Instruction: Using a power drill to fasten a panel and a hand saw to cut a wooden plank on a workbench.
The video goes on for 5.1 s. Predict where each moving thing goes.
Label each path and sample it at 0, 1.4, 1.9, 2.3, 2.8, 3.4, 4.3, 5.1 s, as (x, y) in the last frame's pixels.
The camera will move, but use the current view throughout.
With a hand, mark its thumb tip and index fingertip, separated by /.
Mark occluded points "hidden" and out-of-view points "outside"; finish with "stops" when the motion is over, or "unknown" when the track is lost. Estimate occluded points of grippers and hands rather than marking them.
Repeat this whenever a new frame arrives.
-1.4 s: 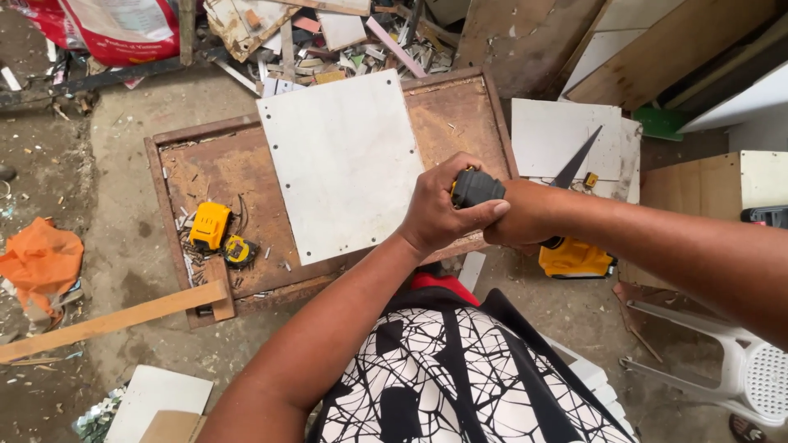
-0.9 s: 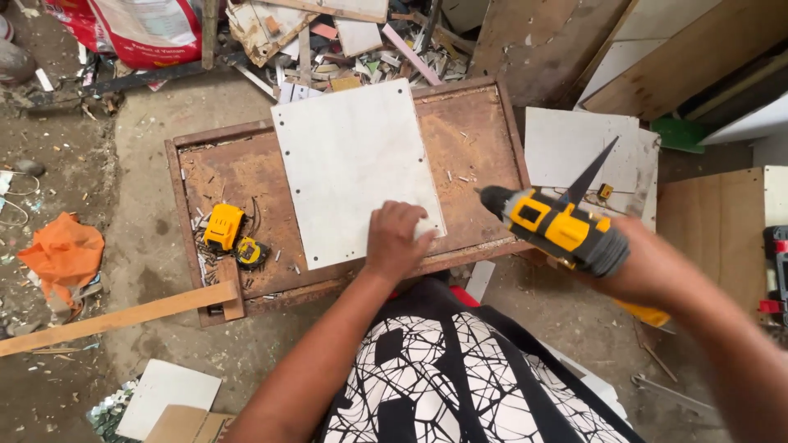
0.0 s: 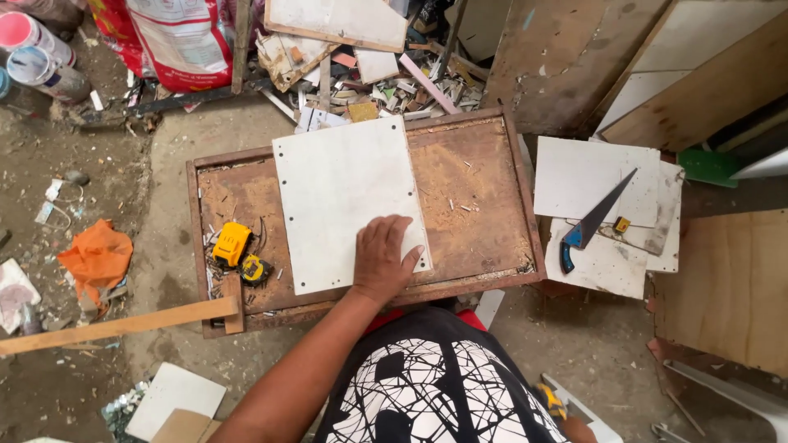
yellow and black cordless drill: (550, 401) (500, 242) (463, 239) stops
white wooden box: (350, 203) (353, 204) (304, 217) (305, 225) (315, 193) (350, 208) (345, 199) (296, 213)
left hand: (419, 250)/(408, 220) (307, 236)/(283, 242) (219, 247)/(225, 257) (188, 149)/(193, 177) (191, 148)/(195, 141) (263, 166)/(250, 160) (293, 193)/(252, 186) (216, 207)/(198, 210)
right hand: (549, 412)/(554, 404) (446, 230)/(446, 221) (376, 215)/(376, 213) (361, 186)/(386, 201) (402, 199)/(405, 191) (439, 242)/(440, 228) (420, 185)/(425, 155) (349, 239)/(348, 199)

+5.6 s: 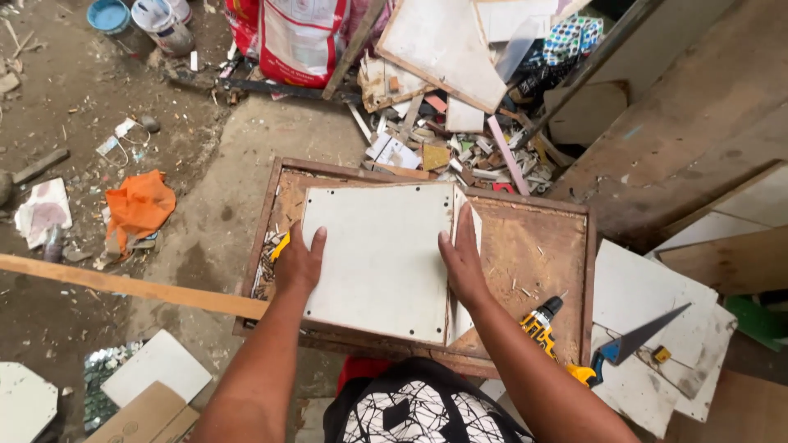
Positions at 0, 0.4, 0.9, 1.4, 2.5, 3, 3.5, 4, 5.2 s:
white wooden box: (384, 262) (386, 260) (393, 263) (393, 262) (402, 263) (403, 264) (394, 263) (380, 256) (367, 256)
left hand: (320, 229)/(302, 226) (322, 227)/(304, 227) (331, 229)/(312, 228) (330, 229)/(309, 229) (339, 230)/(318, 231) (341, 231)/(319, 232) (328, 229)/(308, 229) (299, 225)/(285, 225) (365, 256)/(309, 209)
right hand: (444, 234)/(464, 207) (438, 226)/(463, 217) (468, 213)/(476, 219) (474, 212)/(473, 216) (478, 230)/(478, 221) (481, 228)/(482, 224) (503, 238)/(488, 239) (436, 272)/(434, 231) (411, 264)/(454, 263)

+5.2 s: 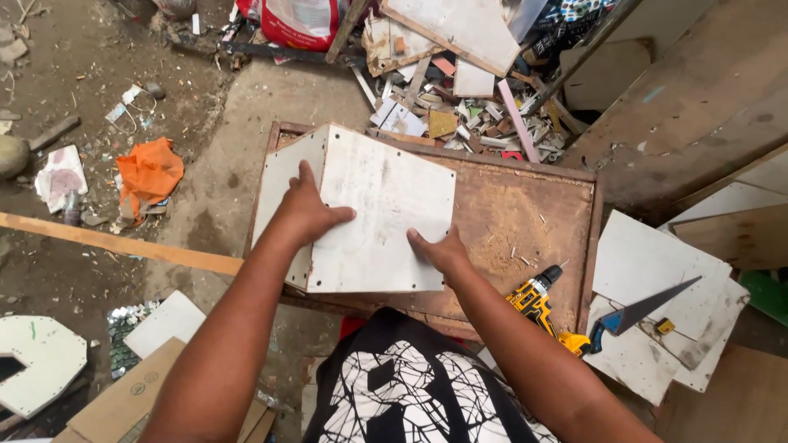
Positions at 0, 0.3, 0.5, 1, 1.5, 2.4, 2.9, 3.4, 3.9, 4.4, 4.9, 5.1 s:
white wooden box: (359, 214) (359, 213) (357, 212) (356, 212) (358, 213) (355, 211) (354, 212) (371, 225) (431, 228) (437, 217) (430, 221) (439, 219)
left hand: (354, 212)/(300, 164) (340, 212)/(288, 167) (333, 211)/(282, 166) (334, 211)/(285, 166) (337, 212)/(288, 167) (343, 212)/(292, 167) (350, 212)/(296, 167) (277, 192)/(267, 193) (356, 221)/(345, 222) (324, 179)/(347, 183) (332, 176)/(355, 192) (324, 156)/(347, 169)
right hand: (405, 223)/(451, 224) (403, 231)/(442, 223) (404, 266)/(448, 232) (393, 282)/(442, 237) (397, 282)/(444, 239) (369, 292)/(365, 246) (396, 260)/(393, 228) (492, 218)/(490, 204) (520, 242)/(515, 254) (532, 217)/(527, 224) (487, 223)/(518, 216) (497, 224)/(526, 219)

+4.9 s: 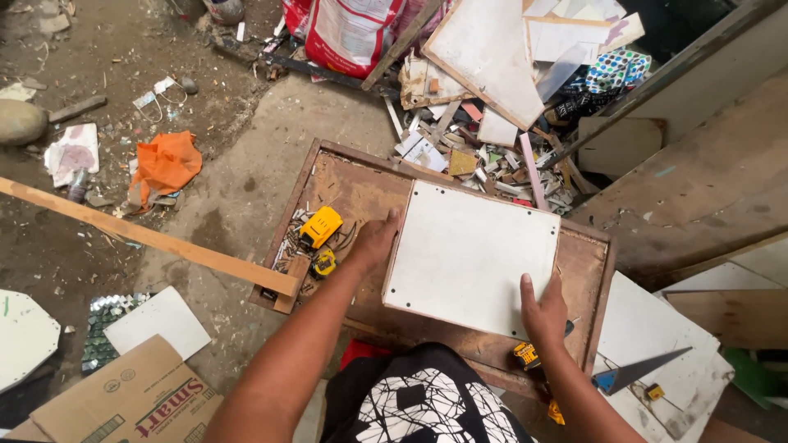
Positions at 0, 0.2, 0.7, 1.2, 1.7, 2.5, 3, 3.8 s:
white wooden box: (470, 260) (469, 257) (466, 285) (461, 334) (458, 319) (454, 288) (464, 288) (468, 281)
left hand: (393, 205)/(403, 221) (385, 184)/(396, 198) (401, 197)/(410, 205) (340, 289)/(357, 278) (434, 303)/(388, 265) (417, 274)/(385, 244) (418, 275)/(376, 258) (419, 272)/(383, 271)
right hand: (522, 270)/(547, 266) (528, 271)/(552, 270) (521, 308)/(552, 305) (579, 334)/(530, 327) (518, 335)/(536, 322) (491, 304)/(524, 297) (497, 308)/(525, 298) (494, 308)/(533, 301)

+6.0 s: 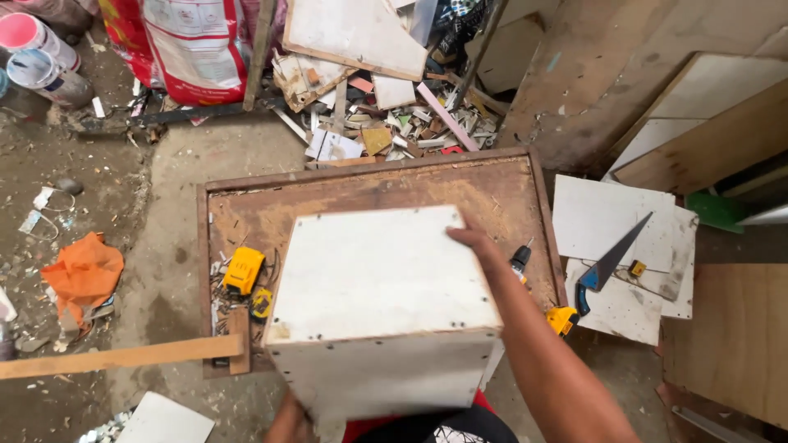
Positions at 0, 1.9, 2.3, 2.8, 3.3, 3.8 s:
white wooden box: (384, 308) (761, 347) (783, 283) (704, 221) (698, 212) (678, 215)

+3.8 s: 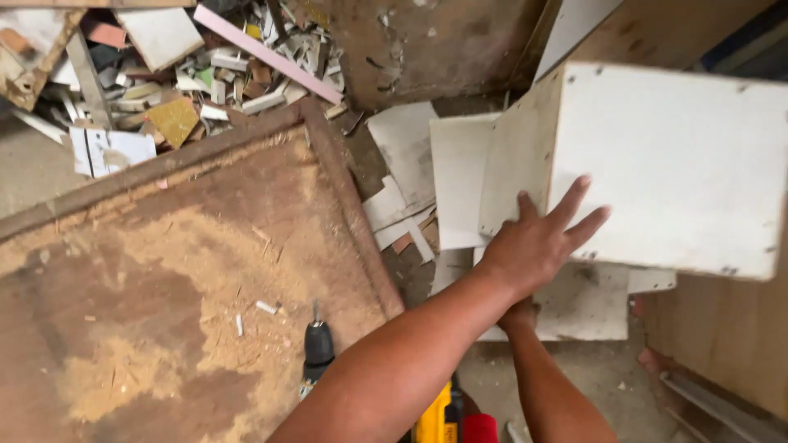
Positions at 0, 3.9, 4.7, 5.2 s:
yellow and black cordless drill: (320, 375) (320, 375) (369, 379) (241, 407)
white wooden box: (640, 172) (492, 392) stops
hand saw with blue handle: hidden outside (162, 413) (162, 413)
left hand: (566, 233)/(601, 204) outside outside outside
right hand: (445, 295)/(464, 291) outside (386, 408)/(390, 369) (247, 436)/(251, 417)

